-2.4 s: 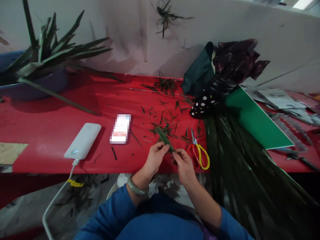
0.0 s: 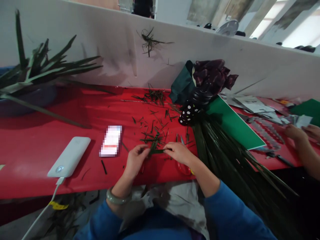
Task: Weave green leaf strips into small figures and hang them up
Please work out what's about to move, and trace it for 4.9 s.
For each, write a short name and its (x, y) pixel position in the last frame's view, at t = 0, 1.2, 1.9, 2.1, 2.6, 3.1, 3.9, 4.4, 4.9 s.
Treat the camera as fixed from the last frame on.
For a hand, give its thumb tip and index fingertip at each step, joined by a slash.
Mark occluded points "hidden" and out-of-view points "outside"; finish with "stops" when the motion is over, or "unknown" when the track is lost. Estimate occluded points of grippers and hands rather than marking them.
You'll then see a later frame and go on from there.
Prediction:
short folded green leaf strip: (157, 151) (155, 139) (157, 140) (159, 140) (157, 143) (159, 141) (157, 146) (155, 147) (145, 154)
right hand: (163, 151)/(162, 152) (157, 148)/(154, 146) (154, 144)/(153, 145) (154, 144)/(153, 145) (154, 145)/(152, 145) (156, 144)/(154, 146) (153, 146)/(151, 145) (154, 147)/(152, 145) (153, 147)/(148, 145)

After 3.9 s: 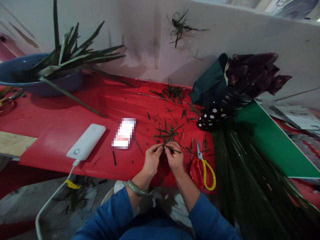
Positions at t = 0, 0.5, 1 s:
short folded green leaf strip: (171, 149) (169, 150) (157, 155)

